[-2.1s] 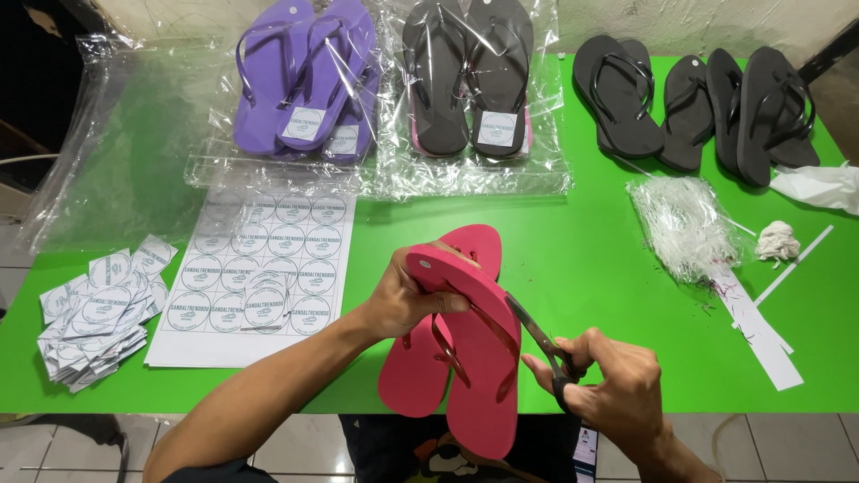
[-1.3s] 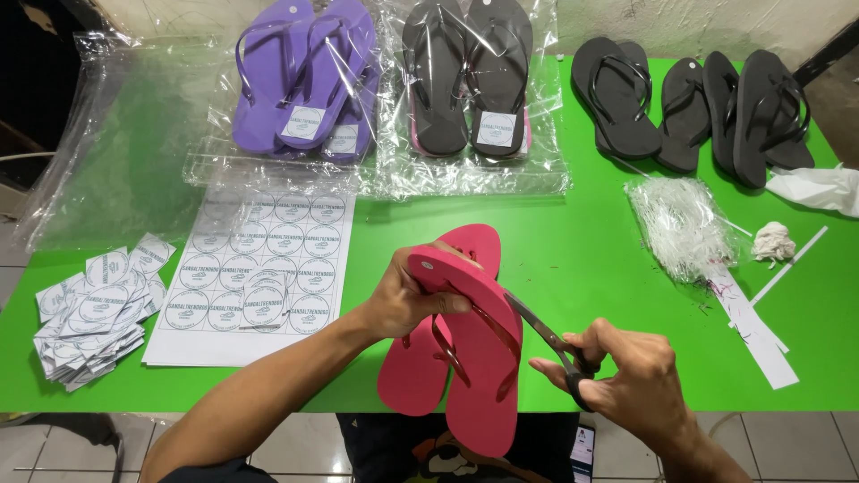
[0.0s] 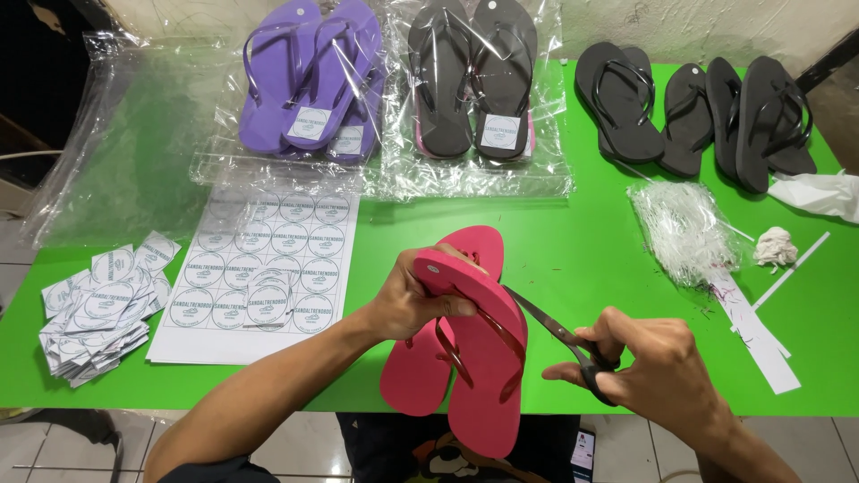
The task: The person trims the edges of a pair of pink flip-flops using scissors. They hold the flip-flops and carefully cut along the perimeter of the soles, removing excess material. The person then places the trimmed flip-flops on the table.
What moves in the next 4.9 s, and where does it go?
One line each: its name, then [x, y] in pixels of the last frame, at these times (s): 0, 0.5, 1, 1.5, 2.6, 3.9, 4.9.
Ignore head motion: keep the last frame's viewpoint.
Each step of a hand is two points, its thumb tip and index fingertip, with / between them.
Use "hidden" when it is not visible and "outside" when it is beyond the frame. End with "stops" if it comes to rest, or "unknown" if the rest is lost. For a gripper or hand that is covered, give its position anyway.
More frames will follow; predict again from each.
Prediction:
pink flip-flop: [485, 343] [486, 344] [486, 342] [495, 360] [537, 430] [539, 433] [535, 425]
black-handled scissors: [568, 338] [569, 334] [572, 328] [615, 346] [618, 404] [621, 390] [611, 423]
left hand: [476, 309]/[481, 291] [478, 311]/[483, 289] [478, 309]/[483, 288] [490, 296]/[498, 261] [569, 408]/[564, 373] [567, 409]/[560, 391] [560, 395]/[547, 372]
right hand: [551, 386]/[607, 361] [563, 396]/[612, 356] [571, 395]/[614, 341] [596, 395]/[617, 347] [600, 465]/[592, 395] [585, 418]/[604, 381] [594, 458]/[628, 428]

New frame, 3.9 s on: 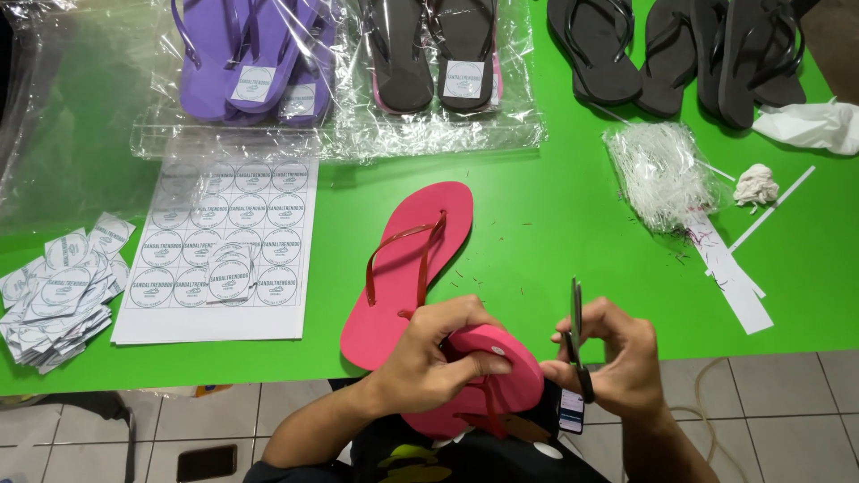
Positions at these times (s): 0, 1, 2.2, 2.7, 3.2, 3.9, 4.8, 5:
black-handled scissors: [576, 341] [569, 373] [582, 369] [589, 366] [587, 369] [597, 374] [606, 377] [610, 375]
left hand: [512, 364]/[504, 347] [506, 350]/[491, 328] [512, 357]/[498, 338] [509, 358]/[497, 344] [513, 361]/[505, 345] [519, 369]/[513, 352] [526, 376]/[517, 358] [524, 373]/[517, 358]
right hand: [539, 370]/[561, 333] [552, 408]/[586, 378] [576, 422]/[604, 376] [581, 424]/[605, 367] [583, 425]/[610, 372] [598, 440]/[626, 380] [609, 430]/[641, 387] [616, 432]/[648, 384]

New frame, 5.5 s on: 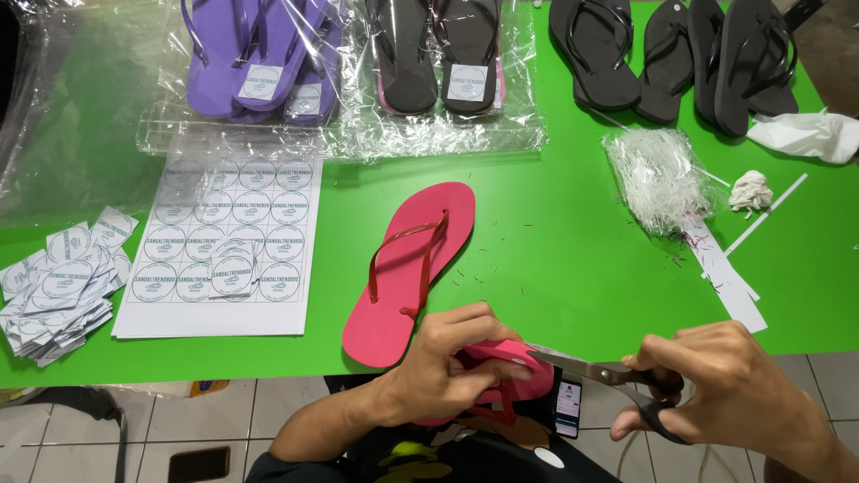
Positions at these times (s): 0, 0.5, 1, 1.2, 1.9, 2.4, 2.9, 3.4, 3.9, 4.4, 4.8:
pink flip-flop: [495, 384] [497, 384] [498, 386] [520, 344] [455, 310] [440, 302] [451, 305] [471, 302] [459, 319] [457, 331] [458, 330]
black-handled scissors: [608, 374] [617, 365] [590, 333] [650, 307] [617, 312] [564, 351] [562, 352] [582, 342] [574, 339] [540, 362] [537, 363]
left hand: [527, 369]/[519, 353] [528, 367]/[518, 355] [549, 383]/[530, 301] [499, 400]/[485, 280] [384, 317]/[351, 294] [429, 297]/[414, 249] [431, 295]/[441, 259] [460, 297]/[443, 238] [469, 326]/[462, 284] [461, 318]/[435, 294] [462, 317]/[441, 292]
right hand: [616, 435]/[642, 383] [613, 429]/[637, 368] [570, 363]/[569, 346] [610, 335]/[608, 324] [571, 328]/[572, 320] [521, 370]/[534, 363] [544, 394]/[542, 345] [566, 398]/[554, 336] [554, 398]/[539, 336] [530, 410]/[544, 358] [526, 410]/[544, 361]

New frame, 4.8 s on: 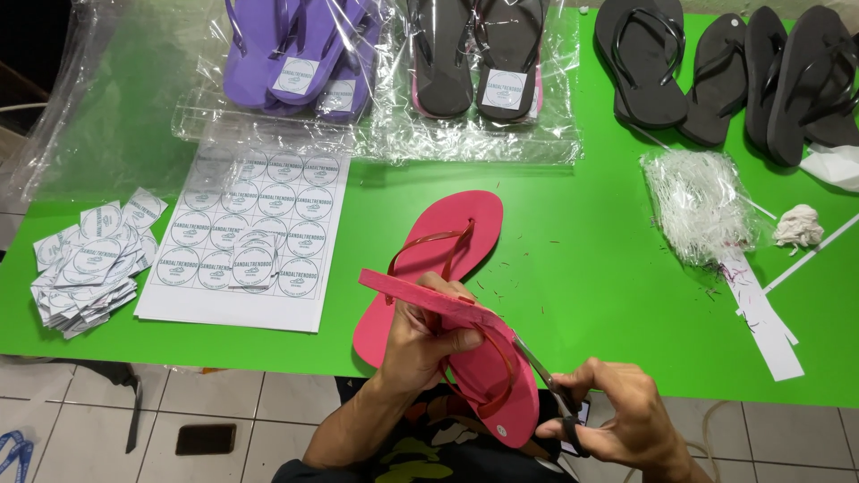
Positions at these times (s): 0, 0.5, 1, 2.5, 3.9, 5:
right hand: [538, 435]/[560, 387] [538, 438]/[562, 381] [538, 416]/[564, 387] [547, 405]/[571, 382] [542, 399]/[571, 384] [541, 419]/[563, 389]

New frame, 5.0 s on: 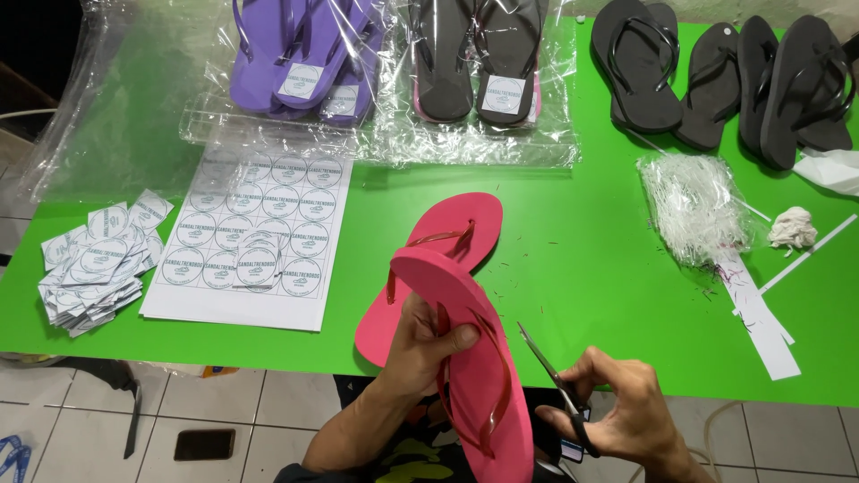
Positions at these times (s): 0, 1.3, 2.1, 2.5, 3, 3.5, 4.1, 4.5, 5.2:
pink flip-flop: [476, 358] [489, 370] [486, 364] [486, 364] [491, 364] stops
black-handled scissors: [560, 385] [542, 386] [550, 379] [557, 377] [555, 375] [560, 373] [557, 365] stops
left hand: [477, 331]/[467, 294] [480, 328]/[460, 309] [488, 329]/[484, 320] [488, 328]/[485, 318] [497, 334]/[493, 318] [501, 335]/[499, 320] [508, 341]/[510, 322] stops
right hand: [541, 417]/[563, 387] [529, 410]/[554, 397] [528, 405]/[561, 382] [530, 407]/[564, 376] [534, 404]/[564, 377] [533, 400]/[565, 373] [534, 400]/[566, 366] [535, 386]/[571, 378] [530, 400]/[572, 372]

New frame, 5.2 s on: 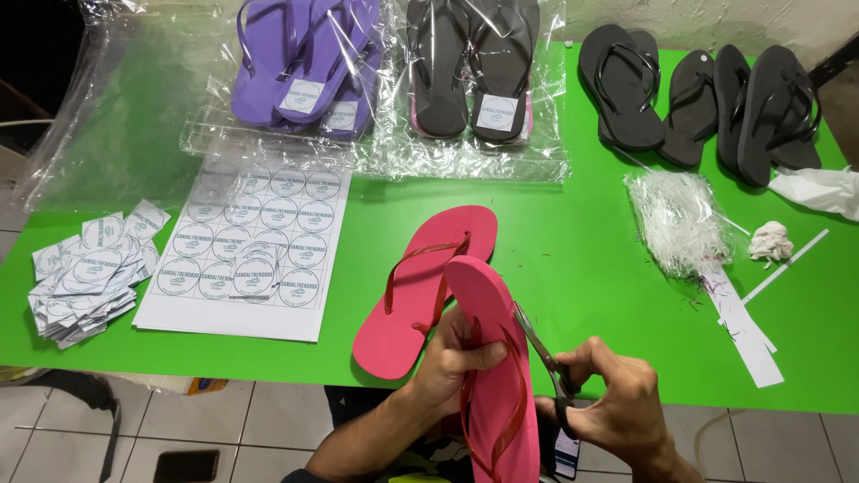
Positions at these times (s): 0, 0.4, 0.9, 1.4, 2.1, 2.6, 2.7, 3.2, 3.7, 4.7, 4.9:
pink flip-flop: [497, 372] [498, 374] [490, 374] [488, 380] [488, 377] [476, 367] [473, 352] [483, 345] [465, 312] [528, 291] [652, 276]
black-handled scissors: [553, 366] [554, 365] [560, 373] [544, 365] [548, 365] [570, 345] [582, 348] [614, 353] [610, 328] [685, 291] [800, 261]
left hand: [508, 350]/[505, 327] [509, 353]/[505, 330] [479, 323]/[469, 277] [483, 320]/[475, 285] [485, 317]/[478, 281] [465, 306]/[447, 269] [452, 294]/[430, 263] [415, 267]/[436, 246] [383, 272]/[386, 253] [434, 303]/[422, 273] [504, 385]/[519, 343]
right hand: [528, 408]/[568, 380] [529, 402]/[565, 378] [534, 414]/[561, 381] [524, 393]/[551, 369] [525, 396]/[552, 359] [540, 378]/[565, 343] [549, 391]/[562, 348] [575, 399]/[579, 360] [561, 367]/[569, 324] [623, 320]/[639, 295] [760, 255]/[778, 243]

